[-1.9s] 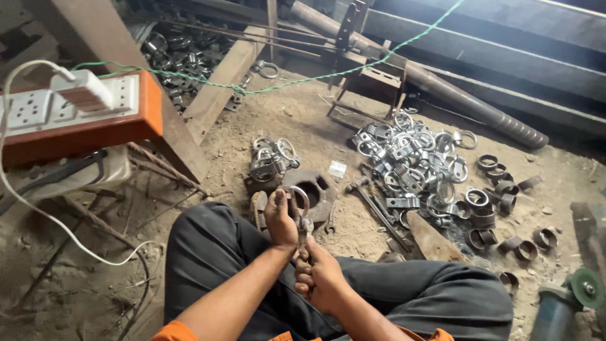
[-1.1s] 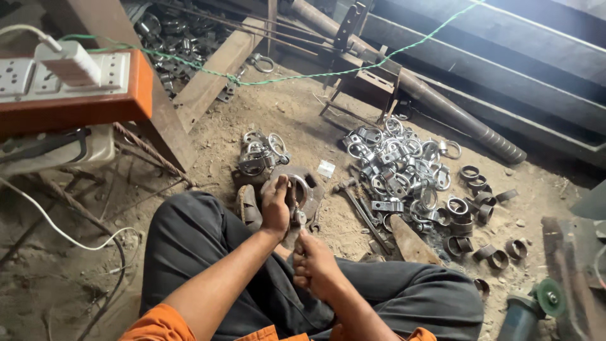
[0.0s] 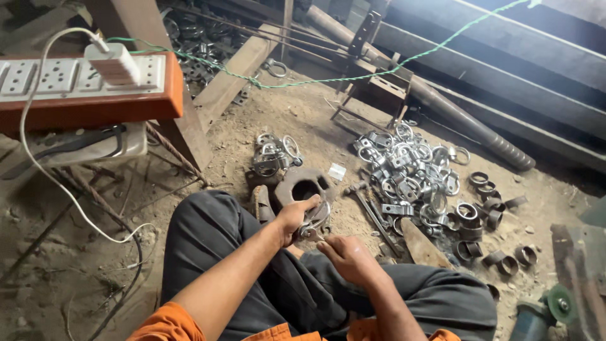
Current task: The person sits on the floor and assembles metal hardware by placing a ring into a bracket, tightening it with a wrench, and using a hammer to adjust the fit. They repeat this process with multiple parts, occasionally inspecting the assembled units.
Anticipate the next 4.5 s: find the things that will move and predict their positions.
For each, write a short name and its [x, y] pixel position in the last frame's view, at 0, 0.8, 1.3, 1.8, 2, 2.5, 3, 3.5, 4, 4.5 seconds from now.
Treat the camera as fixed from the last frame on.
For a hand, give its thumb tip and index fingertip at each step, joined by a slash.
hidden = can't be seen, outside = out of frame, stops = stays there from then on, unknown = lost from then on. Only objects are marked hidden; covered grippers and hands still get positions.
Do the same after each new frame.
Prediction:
steel ring with bracket: [314, 218] [303, 203] [307, 206] [313, 207] [314, 207] [313, 206] [318, 207] stops
silver wrench: [320, 239] [311, 237] [334, 230] [343, 222] [342, 224] [345, 219] [347, 220] [355, 218] [356, 218] [353, 223]
left hand: [317, 194]/[325, 207] [288, 186]/[298, 197] [296, 186]/[306, 191] [303, 188]/[310, 193] [309, 190]/[314, 196] [309, 190]/[312, 190] [312, 192]/[316, 192] stops
right hand: [319, 246]/[331, 252] [313, 240]/[311, 257] [318, 237]/[322, 239] [323, 226]/[325, 227] [321, 226]/[323, 228] [324, 225]/[328, 220] [328, 223]/[331, 222] [335, 218]/[339, 218] [337, 222]/[340, 217] [331, 223]/[336, 223]

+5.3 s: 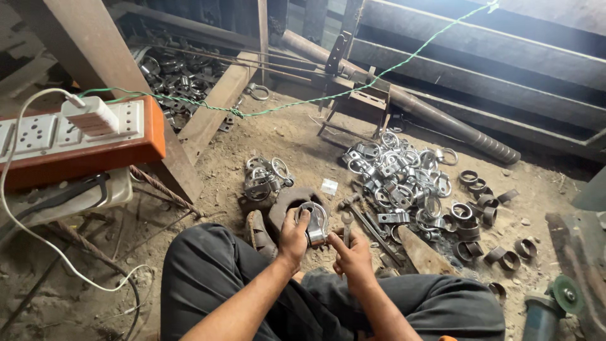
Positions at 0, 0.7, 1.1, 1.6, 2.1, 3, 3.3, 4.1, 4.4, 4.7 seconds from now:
steel ring with bracket: [314, 223] [312, 220] [315, 219] [315, 243] [314, 229] [314, 227] [318, 225] stops
silver wrench: [347, 233] [340, 231] [340, 230] [347, 240] [350, 231] [355, 223] [352, 227] [370, 218] [370, 222] [366, 221]
left hand: [306, 210]/[311, 208] [305, 208]/[310, 207] [312, 211]/[314, 208] [316, 254]/[310, 244] [307, 231]/[305, 225] [304, 231]/[305, 223] [309, 230]/[306, 224] stops
right hand: [330, 236]/[332, 235] [328, 234]/[329, 240] [328, 236]/[329, 241] [335, 239]/[336, 246] [345, 233]/[340, 224] [354, 234]/[351, 232] [350, 234]/[344, 234] [353, 231]/[348, 230] [357, 236]/[351, 229] [353, 230]/[350, 229]

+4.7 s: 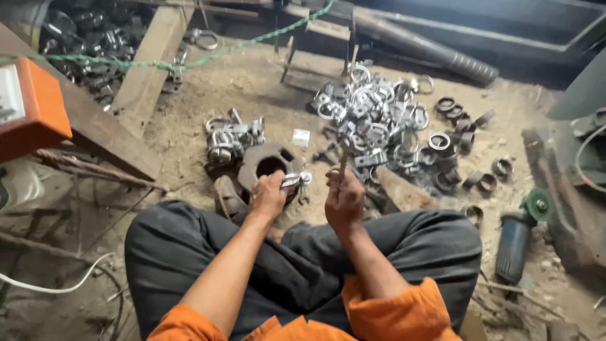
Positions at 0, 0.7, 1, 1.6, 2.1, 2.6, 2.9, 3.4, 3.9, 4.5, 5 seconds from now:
silver wrench: [342, 170] [312, 193] [308, 183] [337, 162] [324, 168] [341, 170] [337, 166] [321, 165] [312, 176] [312, 178] [325, 170]
left hand: [286, 186]/[281, 181] [289, 186]/[280, 182] [288, 185]/[279, 180] [296, 180]/[300, 178] [294, 186]/[290, 179] [285, 178]/[286, 174] [291, 179]/[287, 175] [289, 179]/[288, 171] [290, 176]/[290, 171] stops
right hand: [329, 182]/[327, 181] [320, 194]/[320, 190] [321, 189]/[321, 187] [331, 178]/[322, 176] [323, 185]/[318, 185] [330, 174]/[326, 174] [325, 179]/[322, 180] [324, 180]/[320, 182] [317, 184]/[318, 189] [314, 186]/[315, 188] [322, 184]/[320, 187]

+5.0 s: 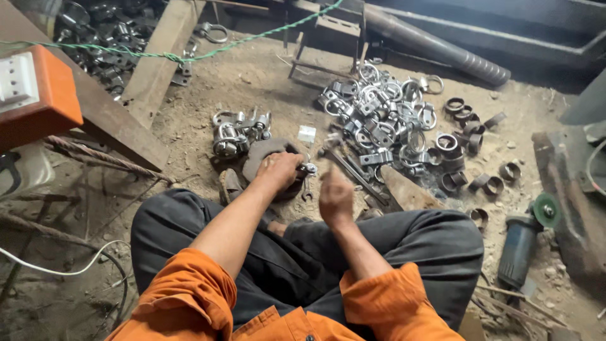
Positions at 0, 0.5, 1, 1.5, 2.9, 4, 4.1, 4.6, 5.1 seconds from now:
steel ring with bracket: [306, 169] [306, 169] [306, 170] [295, 176] [301, 179] [290, 167] [292, 167] [298, 165] [305, 171]
silver wrench: [331, 166] [340, 158] [324, 168] [335, 162] [313, 160] [334, 155] [320, 178] [440, 135] [439, 175]
left hand: [295, 168]/[299, 164] [296, 167]/[299, 164] [299, 172]/[302, 168] [290, 175]/[297, 175] [303, 181]/[297, 177] [287, 169]/[283, 171] [289, 169]/[284, 172] [292, 171]/[285, 174] [299, 174]/[292, 174]
right hand: [327, 180]/[325, 182] [330, 170]/[326, 171] [322, 181]/[324, 187] [329, 176]/[324, 179] [317, 178]/[306, 176] [334, 173]/[329, 174] [320, 180]/[316, 187] [396, 171]/[390, 175] [354, 189]/[349, 184]

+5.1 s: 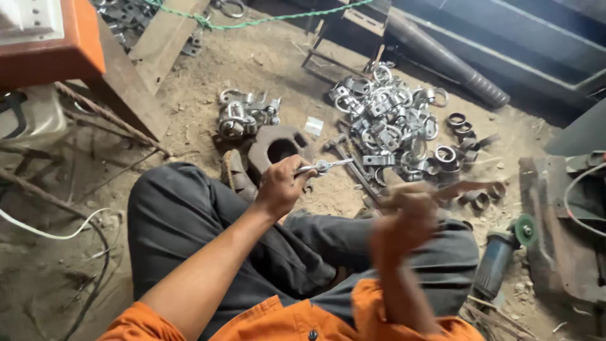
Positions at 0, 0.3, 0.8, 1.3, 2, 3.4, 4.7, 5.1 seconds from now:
steel ring with bracket: [321, 167] [323, 172] [323, 168] [323, 170] [320, 163] [323, 175] [337, 184] [323, 169]
silver wrench: [459, 189] [440, 158] [371, 196] [386, 181] [383, 188] [367, 193] [392, 186] [363, 193]
left hand: [315, 169]/[307, 168] [315, 172]/[306, 173] [315, 171]/[309, 171] [313, 168]/[309, 170] [304, 158]/[303, 164] [323, 180]/[328, 172] [333, 193]/[340, 190] [317, 172]/[322, 168]
right hand: [372, 192]/[366, 186] [406, 190]/[392, 191] [354, 201]/[351, 204] [375, 196]/[368, 194] [368, 197]/[363, 192] [354, 190]/[355, 187] [373, 185]/[378, 179] [343, 197]/[347, 193]

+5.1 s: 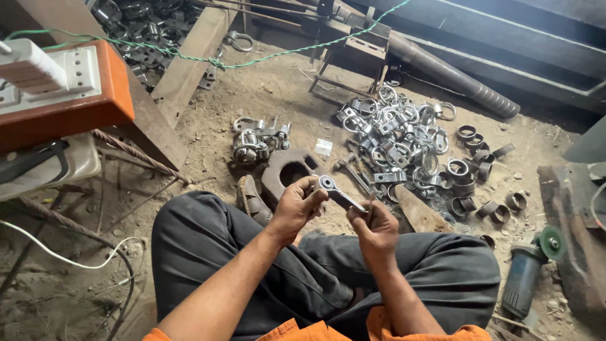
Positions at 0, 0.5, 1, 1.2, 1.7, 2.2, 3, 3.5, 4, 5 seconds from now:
steel ring with bracket: [329, 189] [328, 195] [331, 195] [328, 195] [318, 194] [306, 187] stops
silver wrench: [371, 209] [356, 205] [347, 208] [344, 208] [352, 214] [348, 208] [328, 210] stops
small dark hammer: [359, 182] [359, 182] [359, 182] [359, 182] [359, 182] [359, 182] [359, 180] [352, 178] [356, 172] [333, 202]
left hand: [323, 192]/[328, 187] [334, 201]/[337, 198] [336, 207]/[337, 207] [334, 206]/[336, 207] [323, 194]/[329, 197] [300, 190]/[296, 191] [296, 198]/[296, 197] stops
right hand: [350, 214]/[354, 210] [339, 218]/[338, 216] [334, 219]/[334, 217] [334, 218]/[333, 218] [350, 215]/[347, 207] [348, 217]/[347, 201] [365, 192]/[368, 190] [363, 186]/[365, 186] [360, 176]/[365, 173] [338, 206]/[334, 185]

